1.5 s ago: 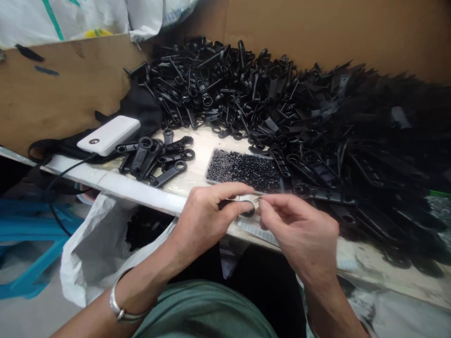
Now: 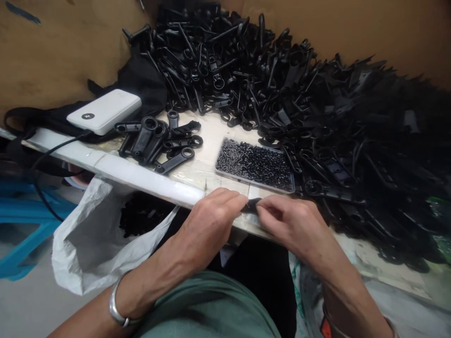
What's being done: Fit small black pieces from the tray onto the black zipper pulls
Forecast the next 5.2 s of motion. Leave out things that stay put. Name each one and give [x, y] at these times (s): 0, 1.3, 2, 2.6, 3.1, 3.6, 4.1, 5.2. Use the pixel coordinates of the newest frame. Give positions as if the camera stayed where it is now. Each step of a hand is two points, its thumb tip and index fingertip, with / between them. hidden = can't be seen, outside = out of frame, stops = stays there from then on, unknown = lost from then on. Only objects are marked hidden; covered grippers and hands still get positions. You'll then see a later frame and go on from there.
black zipper pull: [243, 206] [252, 177] [237, 191] [236, 190] [237, 189] [232, 190] stops
left hand: [238, 212]/[249, 210] [234, 190]/[252, 183] [226, 193]/[236, 191] [243, 205]/[241, 217] [249, 209]/[246, 218] [276, 222]/[277, 223] [269, 218]/[270, 220] [268, 218]/[269, 222]
right hand: [262, 209]/[261, 218] [275, 210]/[269, 211] [271, 201]/[265, 202] [278, 210]/[272, 209] [280, 214]/[275, 211] [280, 215]/[274, 215] [270, 216]/[267, 214] [272, 217]/[267, 223]

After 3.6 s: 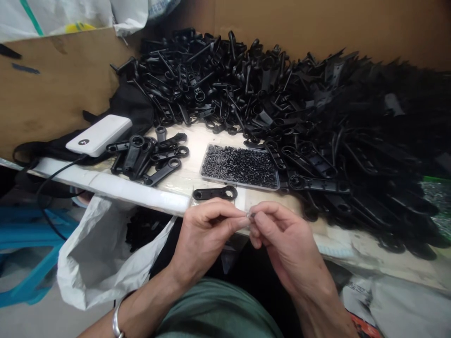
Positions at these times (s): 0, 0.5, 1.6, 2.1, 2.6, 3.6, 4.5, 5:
black zipper pull: [215, 193] [215, 193] [215, 193] [215, 193] [215, 193] [215, 193] [244, 213] [243, 212]
small black piece: [250, 215] [245, 215] [246, 215] [245, 219] [248, 223] [243, 219] [263, 216] hidden
left hand: [251, 220]/[251, 221] [245, 217]/[245, 219] [245, 217]/[245, 221] [248, 223]/[251, 226] [246, 226]/[249, 227] [237, 223]/[239, 219] [235, 220]/[242, 218] [233, 220]/[241, 218]
right hand: [254, 213]/[252, 213] [248, 215]/[247, 213] [250, 216]/[247, 222] [251, 218]/[249, 225] [249, 226]/[249, 224] [246, 219]/[244, 222] [268, 218]/[264, 222] [261, 218]/[257, 224]

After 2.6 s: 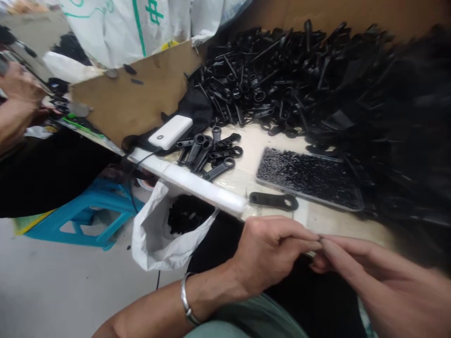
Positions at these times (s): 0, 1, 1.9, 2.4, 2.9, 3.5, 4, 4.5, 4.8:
black zipper pull: [273, 201] [273, 201] [310, 227] [309, 226] stops
small black piece: [321, 240] [312, 234] [337, 237] hidden hidden hidden hidden hidden hidden
left hand: [321, 243]/[324, 245] [305, 237]/[309, 233] [297, 232]/[306, 232] [294, 231]/[306, 232] [296, 232]/[316, 238] [298, 232]/[312, 239] [305, 235]/[315, 236] [301, 233]/[315, 235] [299, 232]/[313, 238]
right hand: [322, 245]/[320, 241] [316, 235]/[311, 238] [345, 241]/[338, 244] [336, 239]/[327, 243] [332, 237]/[324, 244] [331, 236]/[332, 249] [337, 242]/[329, 250] [330, 235]/[339, 255] [327, 232]/[332, 252]

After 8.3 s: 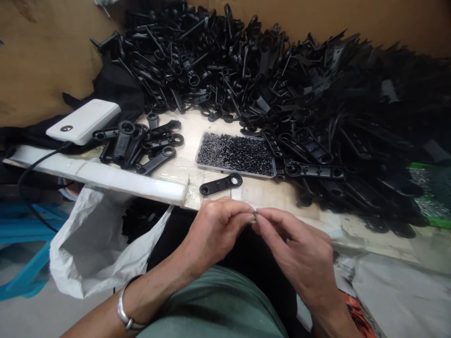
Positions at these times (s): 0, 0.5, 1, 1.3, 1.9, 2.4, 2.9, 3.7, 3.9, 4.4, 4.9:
black zipper pull: [221, 184] [220, 184] [241, 202] [242, 201] [242, 202] [241, 201] [241, 201] [242, 199] [242, 199] [242, 200] [247, 202]
left hand: [252, 214]/[257, 222] [230, 205]/[235, 200] [230, 206]/[238, 198] [231, 207]/[240, 202] [230, 207]/[242, 207] [229, 210]/[251, 212] [230, 212]/[249, 214] [225, 209]/[248, 208] [224, 210]/[251, 209] [221, 214]/[252, 209] [224, 216]/[259, 207]
right hand: [259, 218]/[256, 214] [257, 213]/[254, 210] [265, 204]/[261, 206] [261, 204]/[258, 207] [254, 205]/[251, 211] [253, 204]/[251, 211] [254, 202]/[261, 219] [261, 196]/[261, 210] [269, 201]/[266, 213] [264, 202]/[262, 215] [275, 197]/[264, 185]

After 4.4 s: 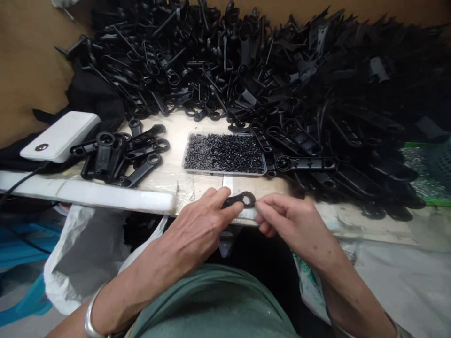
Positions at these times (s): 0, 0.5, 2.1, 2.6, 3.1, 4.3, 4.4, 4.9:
black zipper pull: [142, 171] [142, 171] [137, 170] [212, 195] [210, 199] stops
left hand: [213, 220]/[244, 211] [215, 222]/[250, 209] [142, 175]/[140, 179] [190, 193]/[204, 198] [189, 166]/[189, 177] [196, 153]/[201, 163] [196, 152]/[202, 160] [230, 174]/[223, 168]
right hand: [255, 203]/[255, 217] [264, 198]/[254, 185] unknown

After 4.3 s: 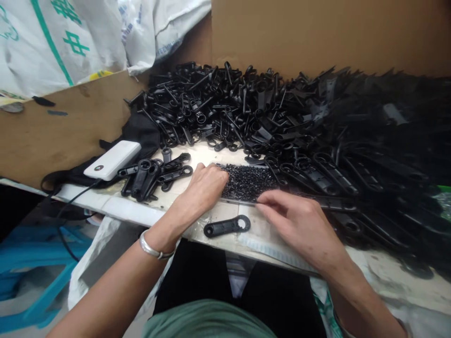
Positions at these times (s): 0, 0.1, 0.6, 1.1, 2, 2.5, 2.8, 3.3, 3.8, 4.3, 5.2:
black zipper pull: [227, 226] [227, 226] [227, 226] [227, 226] hidden hidden hidden [233, 229] [234, 233] [236, 236] [242, 238]
small black piece: hidden hidden [253, 209] [254, 213] [258, 216] [257, 219] [256, 218] [252, 229] [250, 233] hidden hidden
left hand: [216, 180]/[220, 190] [217, 180]/[221, 187] [249, 207]/[242, 200] [256, 213]/[248, 209] [259, 217]/[251, 213] [259, 222]/[254, 218] [256, 222]/[255, 218] [222, 237]/[232, 232] [229, 243]/[238, 234] [230, 240]/[242, 238] [237, 241]/[244, 242]
right hand: [262, 204]/[256, 206] [261, 204]/[255, 204] [256, 214]/[255, 207] [256, 220]/[261, 212] [261, 222]/[259, 215] [262, 226]/[260, 221] [260, 220]/[258, 219] [258, 230]/[255, 232] [258, 235]/[253, 238] [259, 238]/[259, 251] unknown

